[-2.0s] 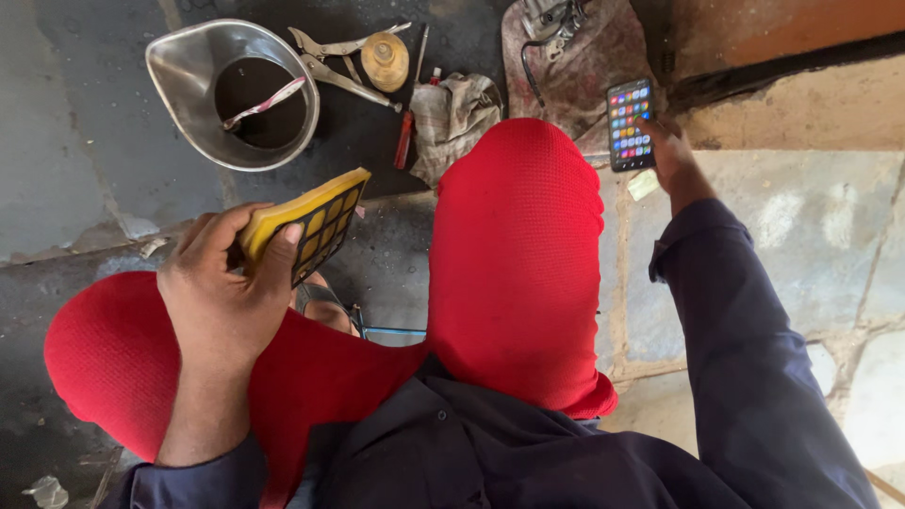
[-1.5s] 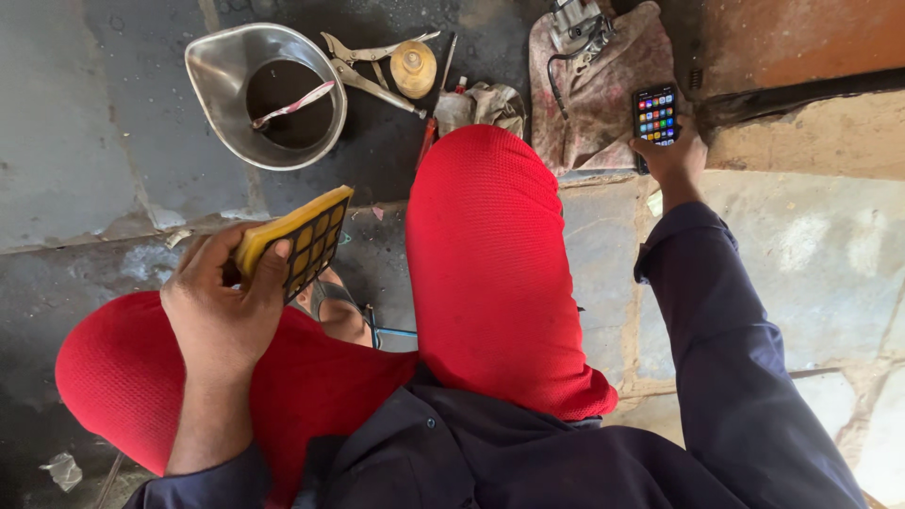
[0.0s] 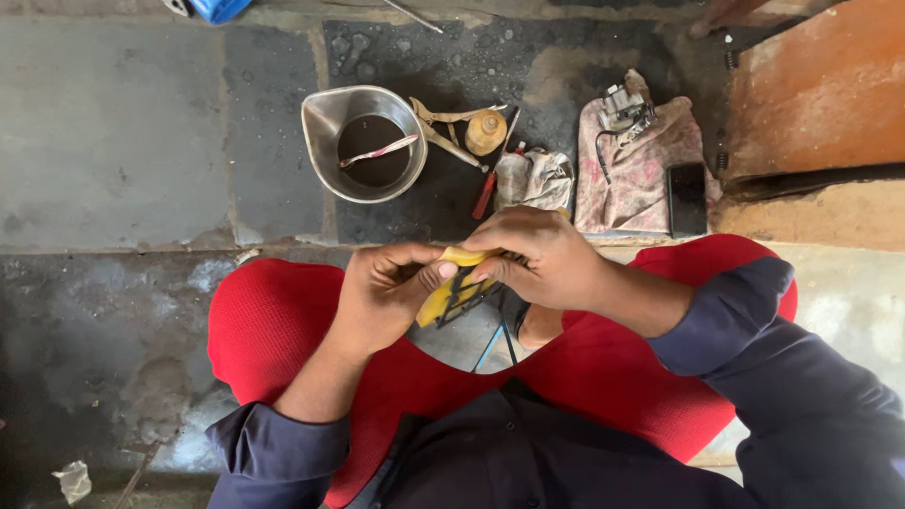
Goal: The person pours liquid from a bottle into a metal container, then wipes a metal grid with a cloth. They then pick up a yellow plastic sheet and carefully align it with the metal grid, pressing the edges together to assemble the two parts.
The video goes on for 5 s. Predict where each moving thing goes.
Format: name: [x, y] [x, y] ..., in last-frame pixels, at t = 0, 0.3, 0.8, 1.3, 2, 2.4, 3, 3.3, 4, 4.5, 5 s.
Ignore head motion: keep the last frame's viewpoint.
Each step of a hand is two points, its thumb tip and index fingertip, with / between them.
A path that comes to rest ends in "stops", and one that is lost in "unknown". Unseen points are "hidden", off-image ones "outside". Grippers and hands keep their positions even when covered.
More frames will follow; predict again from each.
yellow foam filter with dark grid frame: [458, 287] [456, 294] [457, 282] [464, 256] [481, 281] [498, 284] [472, 278] [475, 270] [475, 267] [483, 276] [481, 258]
left hand: [450, 267]/[459, 256] [452, 267]/[463, 261] [457, 267]/[463, 262] [463, 280]/[458, 272] [486, 298]/[473, 271] [490, 307]/[481, 279] [473, 283]/[457, 270] [480, 272]/[467, 240] [462, 282]/[462, 262] [473, 279]/[460, 254] [471, 260]/[459, 239]
right hand: [475, 277]/[467, 244] [488, 272]/[486, 245] [487, 267]/[488, 256] [489, 276]/[494, 269] [506, 272]/[492, 249] [510, 285]/[493, 264] [497, 284]/[490, 254] [497, 263]/[497, 251] [482, 270]/[480, 247] [500, 256]/[497, 237] [512, 244]/[498, 225]

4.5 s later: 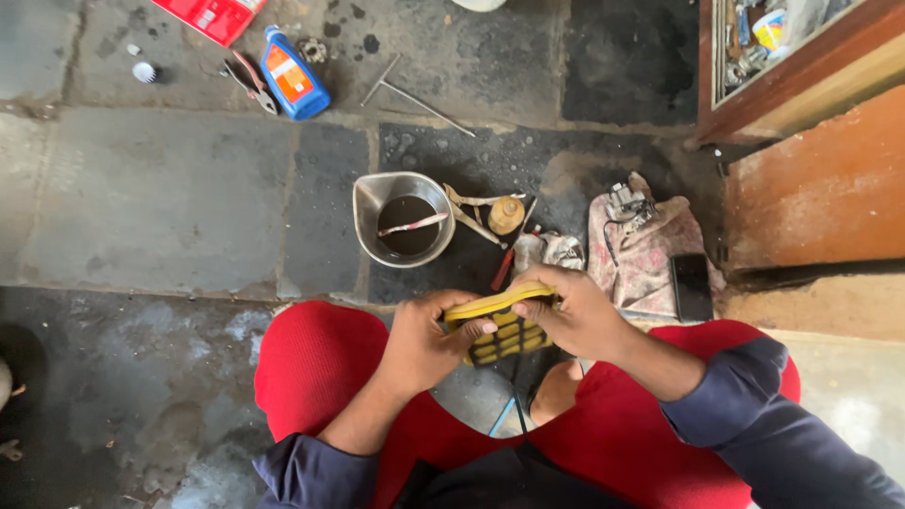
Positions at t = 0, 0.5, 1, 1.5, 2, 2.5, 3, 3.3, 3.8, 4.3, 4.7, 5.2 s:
yellow foam filter with dark grid frame: [501, 324] [500, 309] [498, 310] [487, 313] [479, 340] [478, 313] [480, 327] [484, 323] [492, 320] [489, 344] [494, 338] [505, 336]
left hand: [493, 325]/[482, 304] [492, 309]/[483, 292] [491, 286]/[494, 283] [480, 283]/[486, 288] [485, 319]/[488, 295] [476, 317]/[480, 274] [479, 330]/[491, 300] [476, 329]/[485, 305] [482, 343]/[490, 306] [470, 335]/[467, 301] [461, 357]/[478, 323] [467, 372]/[474, 349]
right hand: [516, 309]/[514, 293] [527, 299]/[515, 282] [513, 286]/[507, 269] [514, 288]/[502, 280] [516, 293]/[514, 286] [520, 286]/[517, 274] [524, 294]/[520, 282] [519, 302]/[517, 290] [498, 333]/[505, 285] [514, 333]/[508, 298] [520, 331]/[529, 300] [521, 343]/[539, 310]

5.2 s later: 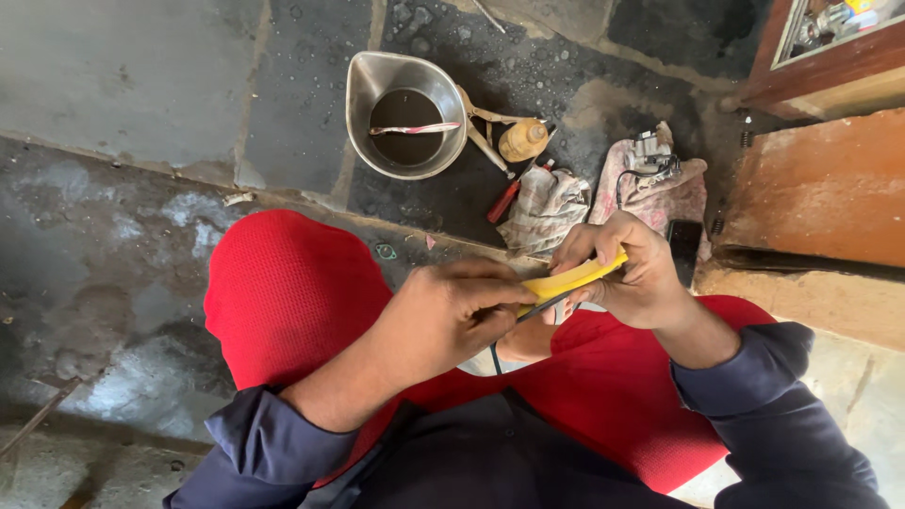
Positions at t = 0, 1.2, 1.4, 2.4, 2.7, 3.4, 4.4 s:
yellow foam filter with dark grid frame: [563, 286] [528, 278] [534, 281] [527, 283] [539, 253] [542, 261] [534, 266]
left hand: [513, 321]/[529, 296] [507, 315]/[538, 275] [516, 314]/[540, 279] [527, 277]/[528, 251] [531, 270]/[527, 240] [537, 240]/[538, 221] [532, 248]/[523, 236]
right hand: [572, 295]/[606, 263] [540, 314]/[541, 282] [547, 307]/[540, 285] [550, 270]/[543, 246] [566, 260]/[563, 241] [545, 245]/[551, 232] [544, 248]/[539, 235]

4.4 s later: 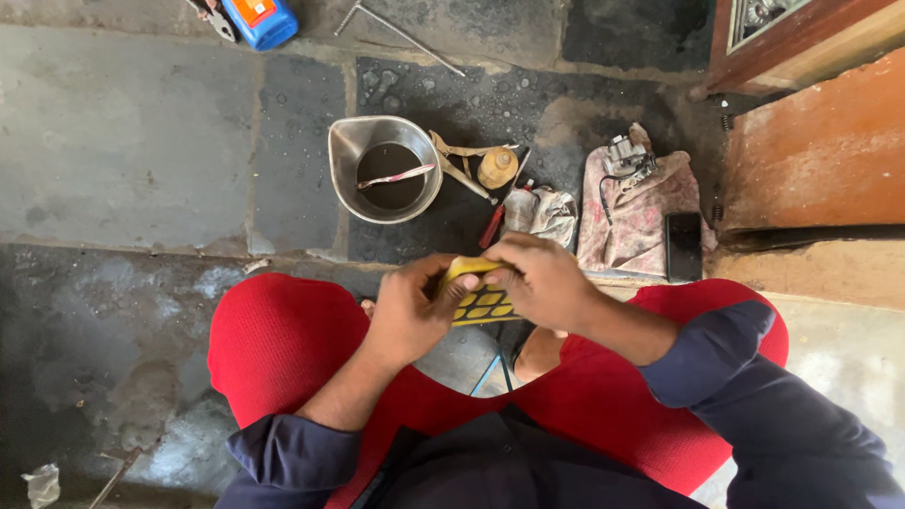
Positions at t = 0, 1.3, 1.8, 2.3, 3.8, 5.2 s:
yellow foam filter with dark grid frame: [484, 294] [481, 324] [480, 319] [473, 305] [455, 186] [440, 180]
left hand: [474, 278]/[467, 269] [474, 320]/[469, 295] [467, 312]/[463, 290] [462, 284]/[456, 261] [402, 159]/[428, 107] [400, 184]/[380, 141]
right hand: [492, 275]/[486, 264] [490, 315]/[487, 297] [482, 332]/[484, 304] [495, 312]/[488, 285] [454, 172]/[462, 107] [464, 123]/[408, 133]

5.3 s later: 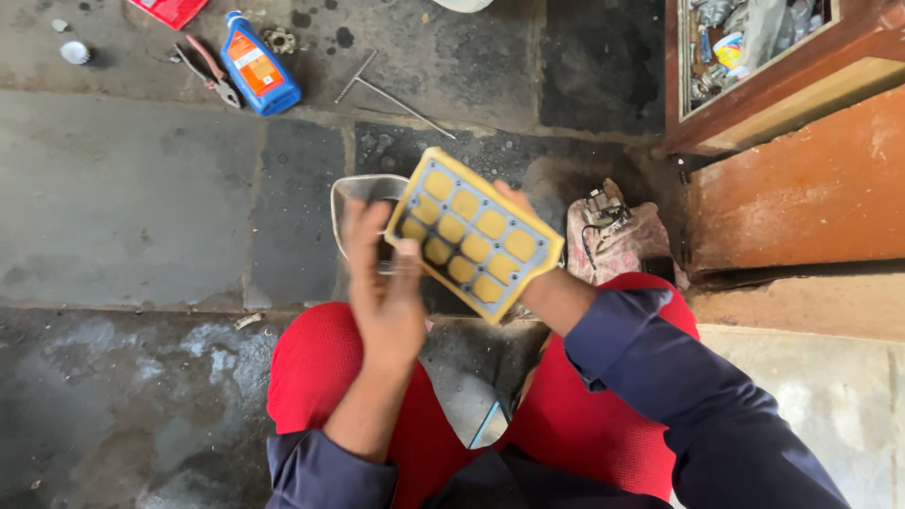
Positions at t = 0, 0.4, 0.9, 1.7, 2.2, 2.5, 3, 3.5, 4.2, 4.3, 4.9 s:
yellow foam filter with dark grid frame: [471, 235] [459, 295] [429, 285] [431, 278] [470, 287] [442, 258] [496, 287] [515, 282] [495, 257] [494, 261] [496, 278]
left hand: [398, 246]/[372, 208] [422, 285]/[400, 221] [345, 248]/[411, 208] [367, 249]/[440, 189] [403, 260]/[455, 212] [381, 236]/[451, 197] [416, 237]/[494, 221] [465, 250]/[475, 236] [468, 259]/[466, 238] [475, 264]/[472, 245] [486, 277]/[480, 251]
right hand: [504, 183]/[445, 189] [472, 266]/[430, 247] [582, 312]/[517, 196] [600, 285]/[585, 165] [482, 351]/[430, 274] [470, 335]/[459, 255] [502, 250]/[503, 188] [537, 225]/[521, 218] [526, 228]/[512, 224] [524, 231]/[512, 226] [505, 267]/[496, 242]

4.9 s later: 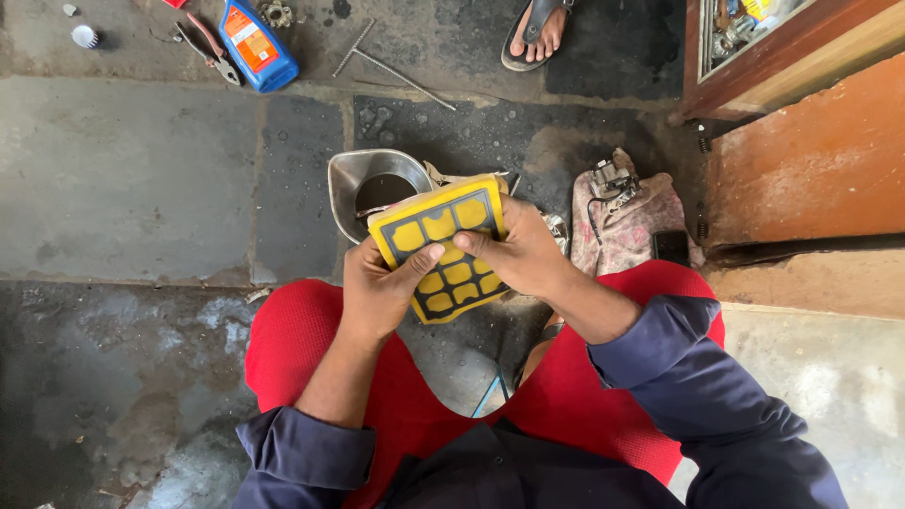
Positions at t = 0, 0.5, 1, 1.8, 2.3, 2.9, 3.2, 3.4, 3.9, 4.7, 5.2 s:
yellow foam filter with dark grid frame: [447, 250] [435, 237] [436, 221] [419, 202] [445, 183] [429, 172] [421, 172] [413, 206] [452, 234] [450, 227] [448, 235]
left hand: [435, 249]/[431, 223] [437, 254]/[436, 236] [427, 251]/[431, 233] [429, 250]/[426, 231] [423, 253]/[431, 232] [424, 255]/[424, 231] [422, 254]/[420, 228] [393, 246]/[378, 210] [404, 269]/[382, 247] [392, 271]/[376, 266] [400, 273]/[383, 262]
right hand: [455, 239]/[449, 213] [461, 247]/[452, 217] [480, 209]/[465, 203] [464, 233]/[455, 207] [468, 221]/[466, 190] [489, 218]/[478, 191] [488, 223]/[479, 198] [491, 223]/[483, 196] [527, 184]/[524, 189] [508, 197]/[510, 171] [470, 252]/[465, 216]

